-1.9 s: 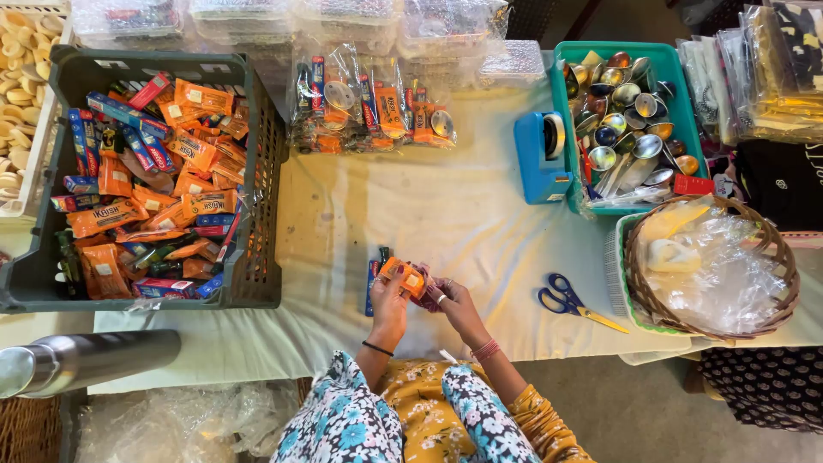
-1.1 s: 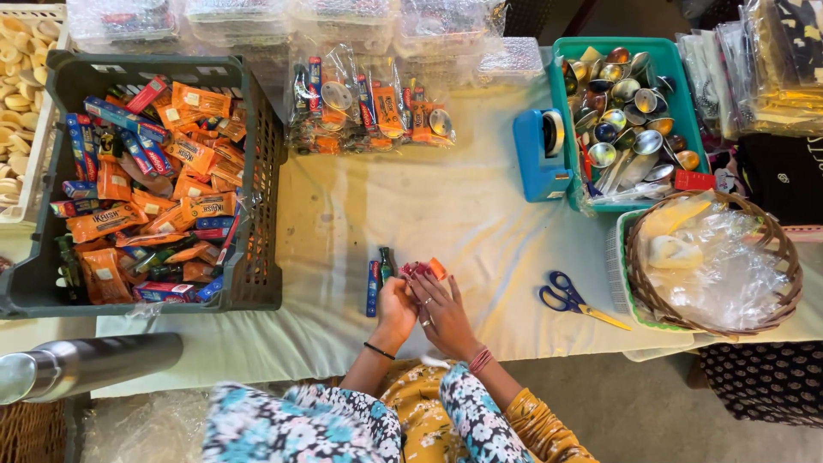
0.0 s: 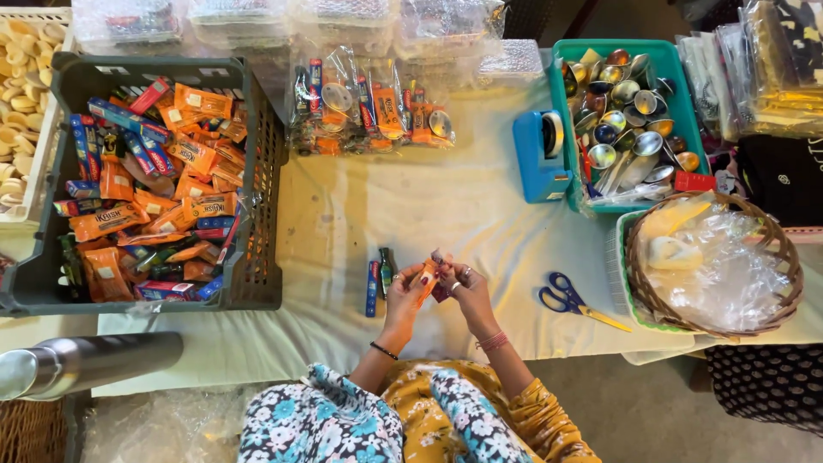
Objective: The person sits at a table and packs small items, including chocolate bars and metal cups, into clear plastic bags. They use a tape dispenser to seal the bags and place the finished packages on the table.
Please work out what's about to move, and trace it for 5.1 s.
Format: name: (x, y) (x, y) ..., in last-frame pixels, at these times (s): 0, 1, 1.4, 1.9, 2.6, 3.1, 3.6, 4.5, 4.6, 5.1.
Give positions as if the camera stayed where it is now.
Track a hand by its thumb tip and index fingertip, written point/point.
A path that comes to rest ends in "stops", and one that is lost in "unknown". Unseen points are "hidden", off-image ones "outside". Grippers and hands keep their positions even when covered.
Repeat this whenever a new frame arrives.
orange soap packet: (426, 280) (406, 277) (398, 276) (432, 281) (419, 283) (438, 292) (420, 293) (427, 275) (433, 281) (409, 282)
maroon patterned cloth: (441, 279) (402, 276) (418, 285) (451, 258) (433, 261) (444, 267) (424, 265) (453, 261) (462, 263) (420, 261)
left hand: (425, 277)/(421, 266) (380, 265)/(414, 266) (396, 269)/(398, 257) (415, 275)/(423, 275) (414, 272)/(422, 262) (437, 291)/(443, 281) (416, 273)/(421, 268) (421, 280)/(418, 266) (430, 283)/(429, 269) (399, 267)/(410, 261)
right hand: (447, 272)/(441, 267) (412, 298)/(403, 279) (419, 299)/(410, 295) (453, 261)/(452, 265) (435, 268)/(432, 250) (453, 263)/(444, 266) (432, 284)/(427, 266) (457, 261)/(456, 255) (456, 260)/(455, 251) (428, 283)/(420, 263)

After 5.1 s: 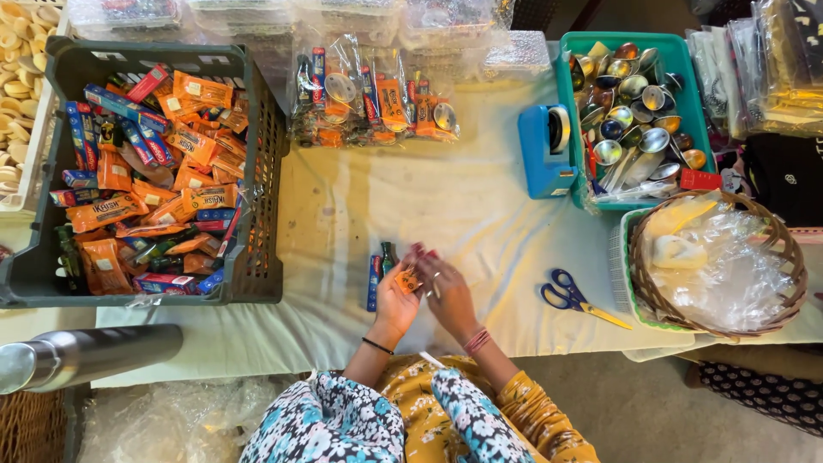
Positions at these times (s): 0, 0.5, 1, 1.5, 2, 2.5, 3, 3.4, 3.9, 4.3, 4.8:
orange soap packet: (408, 279) (422, 276) (419, 285) (428, 288) (429, 312) (404, 276) (427, 278) (410, 282) (417, 278) (422, 275) (437, 250)
maroon patterned cloth: (419, 258) (443, 274) (440, 277) (444, 276) (426, 283) (431, 283) (444, 264) (419, 258) (413, 271) (436, 265) (477, 258)
left hand: (398, 264)/(409, 258) (417, 275)/(418, 260) (418, 275)/(418, 263) (425, 278)/(425, 269) (434, 301)/(441, 296) (412, 278)/(410, 274) (408, 268)/(429, 261) (390, 266)/(417, 257) (409, 274)/(412, 265) (424, 282)/(424, 265) (435, 256)/(433, 240)
right hand: (427, 281)/(419, 261) (441, 271)/(436, 260) (451, 277)/(451, 262) (447, 269)/(446, 260) (432, 278)/(432, 270) (433, 289)/(434, 271) (444, 263)/(440, 248) (435, 288)/(419, 258) (431, 291)/(415, 270) (439, 269)/(436, 256) (482, 257)/(478, 251)

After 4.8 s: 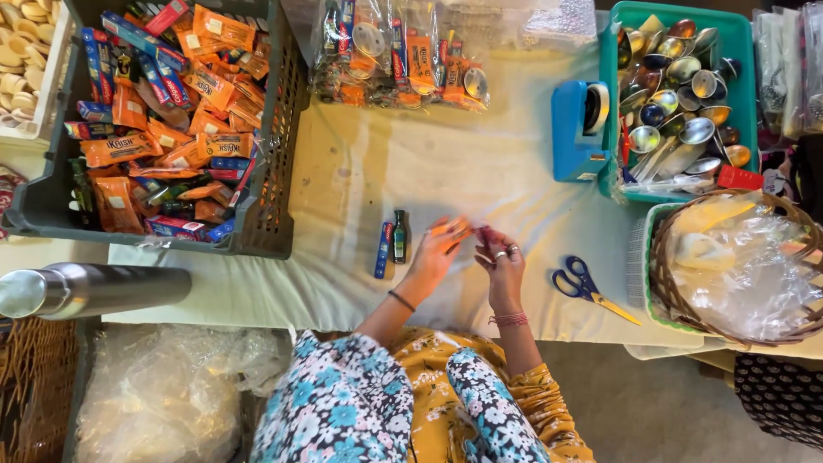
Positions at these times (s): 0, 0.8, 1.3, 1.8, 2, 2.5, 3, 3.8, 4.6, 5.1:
orange soap packet: (450, 229) (483, 221) stops
maroon patterned cloth: (490, 240) (482, 229) (426, 206) (416, 207) (411, 226) (446, 211) (478, 206) (464, 198) (433, 228) (448, 240)
small dark green bottle: (399, 235) (411, 243) (441, 200) (431, 208) (422, 215) (437, 235) (455, 237) (463, 224) (428, 219) (439, 231)
left hand: (447, 234)/(448, 217) (408, 249)/(398, 227) (408, 205)/(428, 192) (391, 212)/(420, 205) (393, 207)/(421, 201) (426, 197)/(435, 204) (449, 215)/(458, 216) (448, 202)/(456, 215) (408, 171)/(409, 179) (415, 189)/(408, 178)
right hand: (496, 241)/(492, 234) (481, 235)/(495, 216) (426, 243)/(420, 219) (419, 244)/(419, 217) (413, 247)/(409, 235) (458, 199)/(448, 200) (496, 193)/(479, 193) (480, 195)/(487, 177) (430, 236)/(433, 216) (458, 226)/(451, 219)

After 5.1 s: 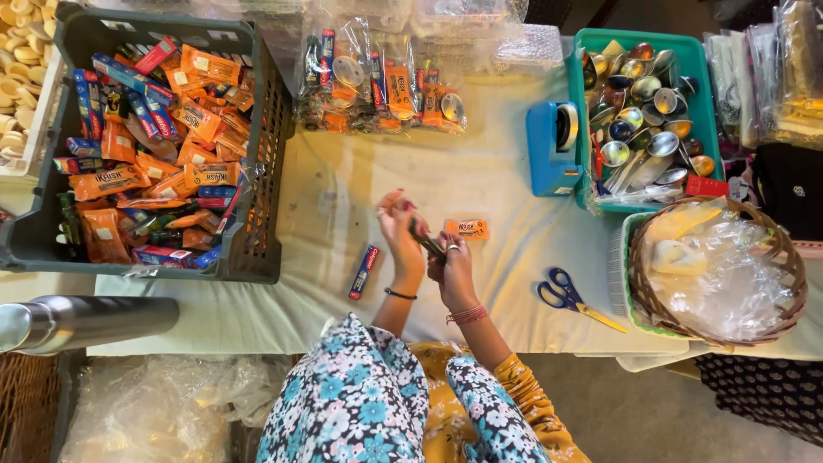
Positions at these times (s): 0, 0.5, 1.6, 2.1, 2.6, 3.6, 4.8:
maroon patterned cloth: (440, 255) (455, 259) (469, 252) (439, 220) (453, 212) (480, 200) (459, 208)
small dark green bottle: (427, 240) (426, 227) (450, 220) stops
small blue and red toothpaste box: (364, 271) (364, 271) (386, 262) (431, 244) (442, 247) (453, 212) (457, 211)
left hand: (404, 205)/(397, 194) (446, 228)/(438, 226) (397, 239)/(383, 243) (429, 218)/(447, 215) (440, 217)/(456, 222) (448, 226)/(444, 228) (440, 218)/(452, 230)
right hand: (449, 240)/(442, 233) (468, 244)/(463, 236) (487, 242)/(488, 238) (435, 219)/(446, 189) (453, 207)/(463, 186) (520, 203)/(500, 206) (459, 227)/(461, 205)

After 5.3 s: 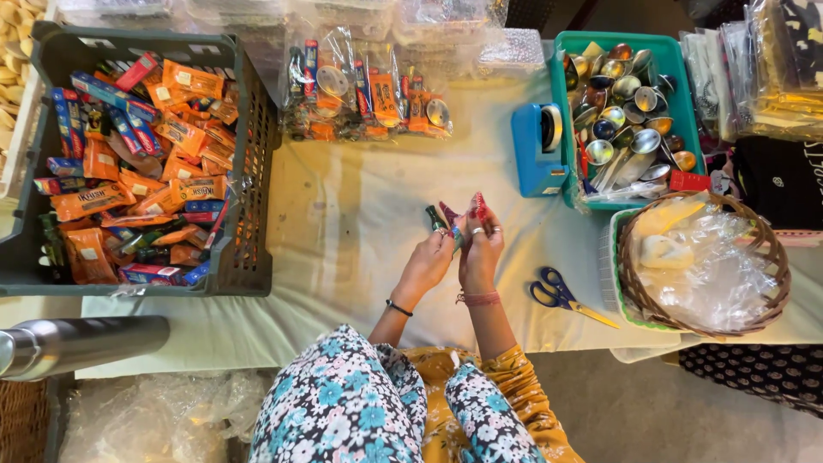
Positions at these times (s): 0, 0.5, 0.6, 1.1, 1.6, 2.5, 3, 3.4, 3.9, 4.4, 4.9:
maroon patterned cloth: (463, 216) (486, 233) (482, 228) (439, 233) (436, 248) (439, 246) (448, 254) (436, 264) (442, 258) (449, 275) (453, 277)
small blue and red toothpaste box: (455, 233) (459, 251) (464, 239) (438, 226) (429, 230) (432, 243) (435, 242) (431, 235) (427, 237) (439, 254) (447, 271)
left hand: (448, 235)/(447, 242) (450, 241)/(451, 265) (447, 225)/(446, 244) (434, 208)/(422, 203) (413, 208)/(413, 193) (416, 213)/(421, 202) (421, 218)/(420, 189) (427, 220)/(432, 210) (416, 193)/(392, 161) (460, 302)/(500, 234) (440, 226)/(449, 210)
right hand: (476, 215)/(482, 206) (495, 217)/(487, 206) (501, 214)/(487, 207) (430, 243)/(433, 220) (441, 240)/(418, 242) (442, 231)/(416, 250) (448, 229)/(416, 246) (438, 231)/(423, 248) (442, 232)/(411, 244) (448, 242)/(435, 238) (450, 241)/(439, 266)

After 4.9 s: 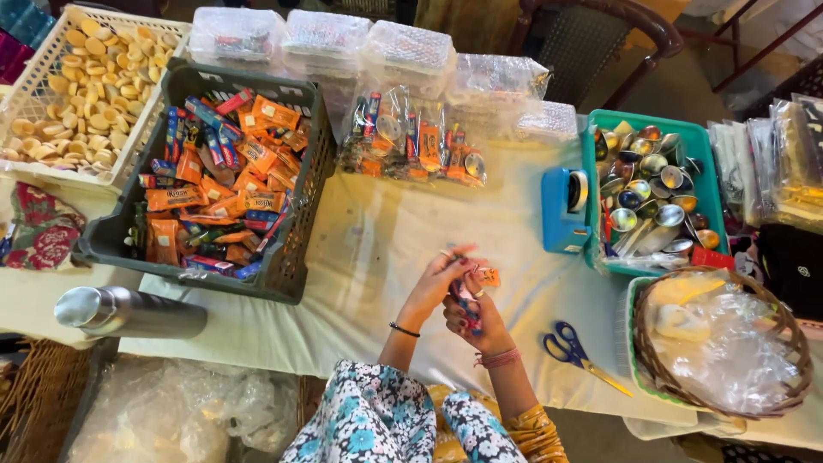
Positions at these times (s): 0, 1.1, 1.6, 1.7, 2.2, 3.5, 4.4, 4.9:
maroon patterned cloth: (471, 309) (467, 282) (480, 283) (481, 284) (474, 274) (475, 278) (432, 247) (438, 252)
small blue and red toothpaste box: (465, 302) (453, 285) (462, 288) (464, 288) (458, 281) (467, 290) (438, 235) (441, 289)
left hand: (464, 261)/(475, 247) (458, 295)/(444, 255) (454, 308)/(438, 283) (456, 309)/(441, 286) (447, 305)/(442, 288) (450, 289)/(464, 311) (443, 272)/(439, 276) (450, 303)/(434, 298)
right hand: (472, 275)/(458, 296) (466, 286)/(445, 279) (483, 280)/(467, 270) (484, 279)/(466, 279) (491, 259)/(478, 262) (511, 256)/(488, 253) (451, 263)/(436, 262) (444, 270)/(455, 275)

